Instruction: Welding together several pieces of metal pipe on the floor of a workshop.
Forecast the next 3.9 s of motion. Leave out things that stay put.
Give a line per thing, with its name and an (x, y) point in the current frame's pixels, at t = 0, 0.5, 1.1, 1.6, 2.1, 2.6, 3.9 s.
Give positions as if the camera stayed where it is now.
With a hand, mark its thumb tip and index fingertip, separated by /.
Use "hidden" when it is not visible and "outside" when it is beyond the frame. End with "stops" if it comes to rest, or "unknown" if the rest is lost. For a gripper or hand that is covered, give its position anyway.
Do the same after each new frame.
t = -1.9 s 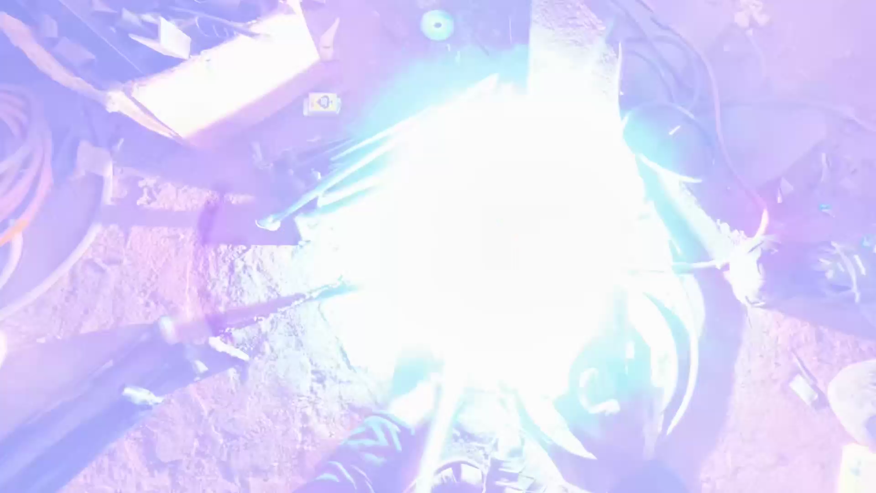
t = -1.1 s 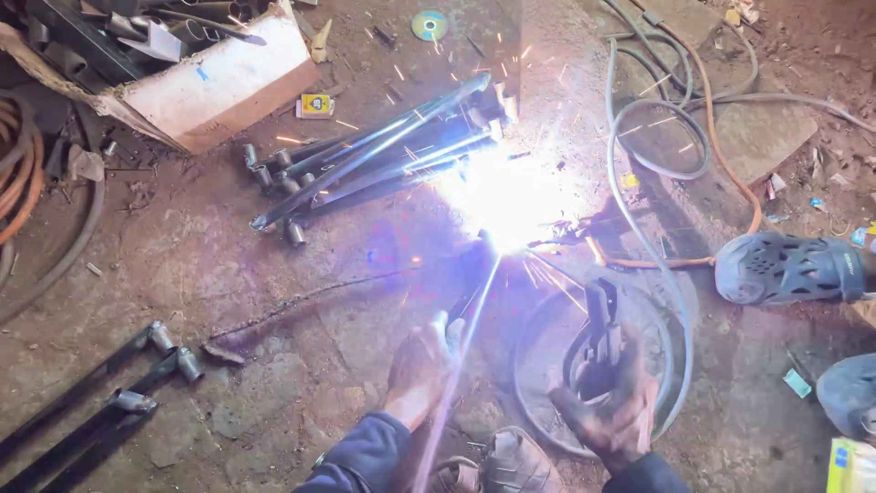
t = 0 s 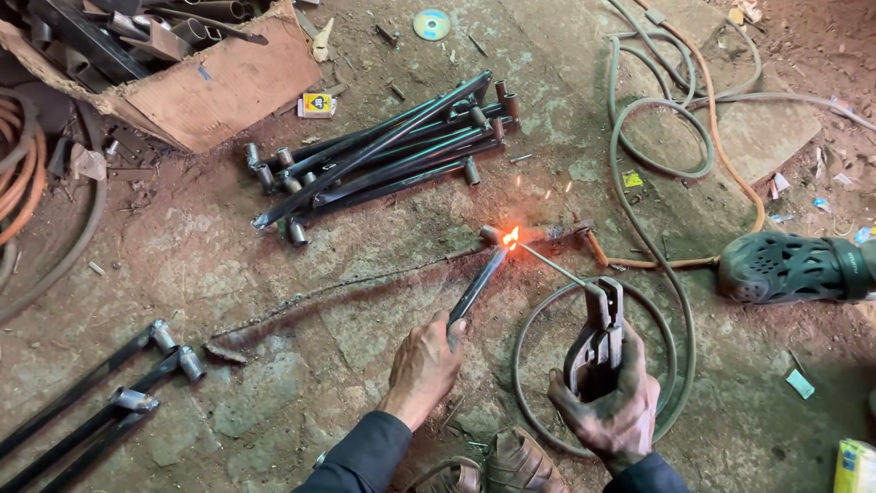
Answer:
welding electrode holder with rod: (595, 345) (596, 344) (613, 349) (598, 337) (626, 335) (541, 356) (520, 359)
right hand: (556, 378)/(609, 317) (556, 377)/(613, 314) (563, 372)/(628, 320) (557, 369)/(614, 311) (575, 359)/(609, 334) (556, 377)/(593, 319) (595, 334)/(643, 281)

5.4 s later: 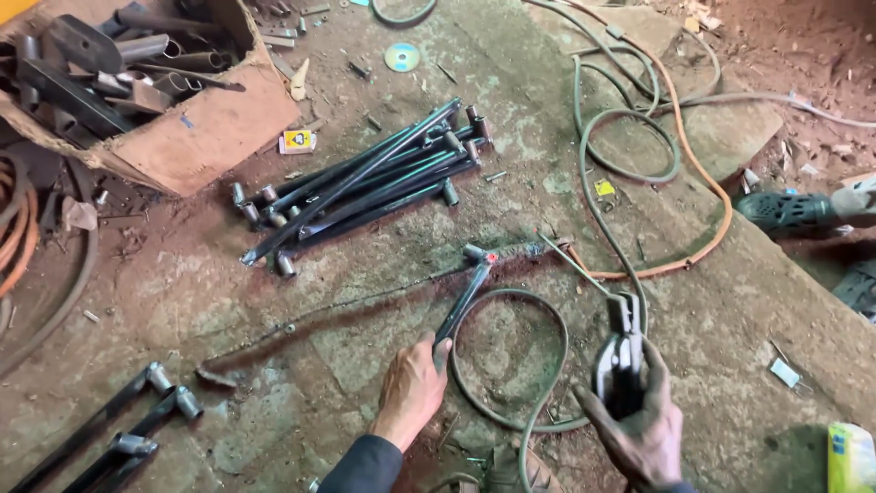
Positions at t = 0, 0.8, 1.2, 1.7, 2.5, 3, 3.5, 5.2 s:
welding electrode holder with rod: (620, 359) (590, 374) (591, 382) (591, 377) (593, 378) (593, 375) (587, 374) (586, 369)
right hand: (587, 393)/(650, 341) (551, 415)/(623, 343) (560, 430)/(625, 356) (556, 420)/(620, 353) (560, 423)/(631, 354) (556, 420)/(623, 352) stops

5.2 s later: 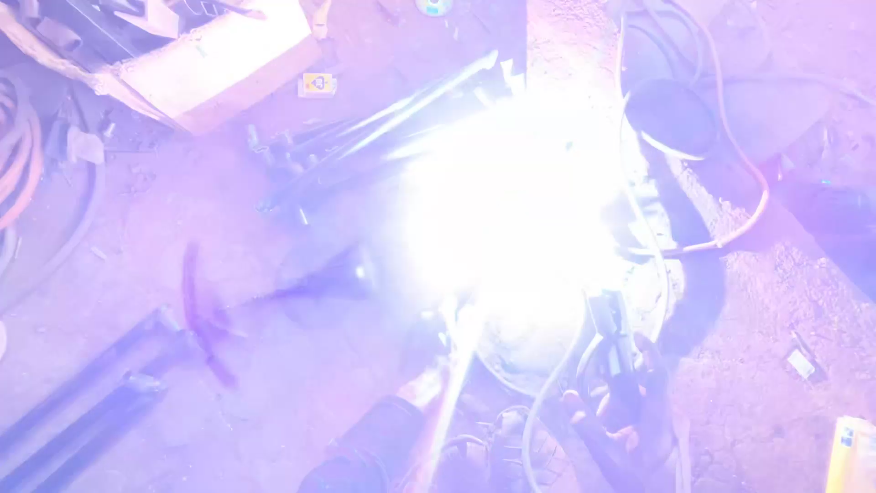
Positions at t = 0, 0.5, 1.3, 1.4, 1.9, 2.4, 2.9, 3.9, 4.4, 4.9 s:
black metal pipe with end sleeves: hidden (465, 294) (462, 304) (459, 301) (443, 286) (421, 325) (417, 295) (409, 284) stops
welding electrode holder with rod: (610, 353) (624, 358) (612, 349) (617, 346) (772, 384) (744, 420) (726, 443) (625, 361) (625, 354) (632, 356)
left hand: (463, 305)/(455, 311) (465, 306)/(454, 306) (466, 307)/(455, 314) (467, 304)/(454, 317) (439, 280)/(439, 324) (447, 332)/(426, 330) (441, 297)/(425, 303) (438, 277)/(422, 291) stops
right hand: (573, 398)/(645, 334) (580, 399)/(651, 339) (571, 386)/(642, 321) (583, 387)/(648, 329) (764, 391)/(740, 349) outside/(844, 394) (744, 416)/(718, 412) (583, 399)/(647, 344) (583, 390)/(646, 332) (592, 394)/(655, 333)

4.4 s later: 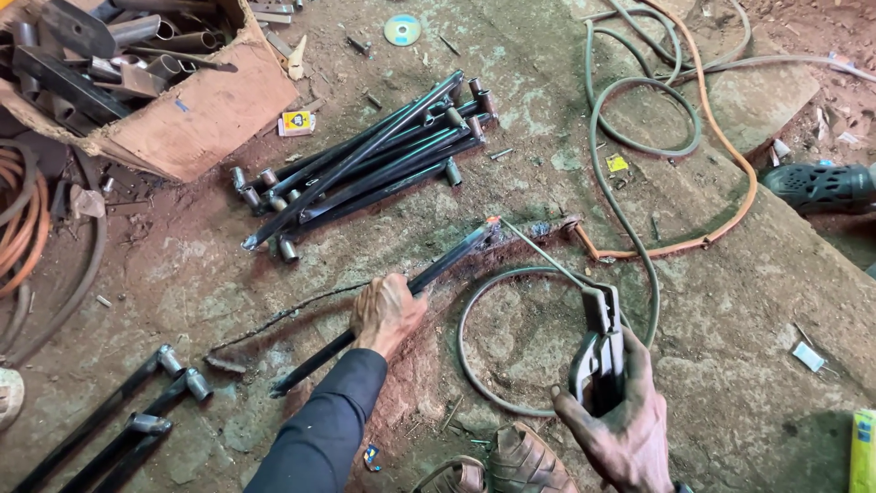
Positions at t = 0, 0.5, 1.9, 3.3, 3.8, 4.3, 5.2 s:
welding electrode holder with rod: (600, 352) (606, 353) (634, 356) (621, 338) (634, 338) (610, 345) (620, 341)
right hand: (559, 392)/(620, 328) (567, 395)/(628, 329) (603, 377)/(622, 354) (583, 377)/(611, 346) (594, 373)/(625, 344) (572, 385)/(620, 326) (577, 381)/(628, 328)

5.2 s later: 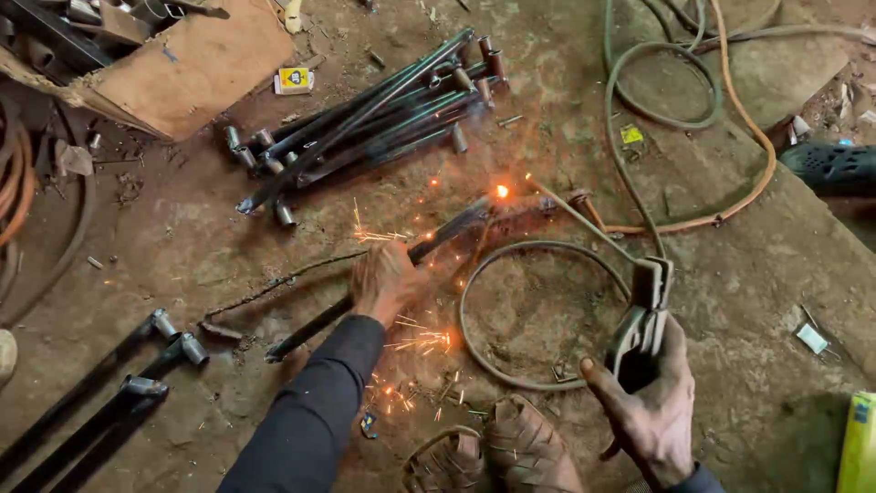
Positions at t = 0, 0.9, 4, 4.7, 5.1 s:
black metal pipe with end sleeves: (387, 274) (394, 274) (283, 163) (328, 118) (345, 109)
welding electrode holder with rod: (639, 326) (621, 335) (720, 363) (604, 335) (586, 320)
left hand: (434, 262)/(401, 278) (437, 268)/(413, 258) (301, 128)/(318, 170) (364, 89)/(366, 124) (381, 86)/(389, 119)
right hand: (590, 364)/(648, 313) (579, 374)/(636, 312) (650, 383)/(708, 360) (557, 378)/(644, 291) (544, 360)/(637, 281)

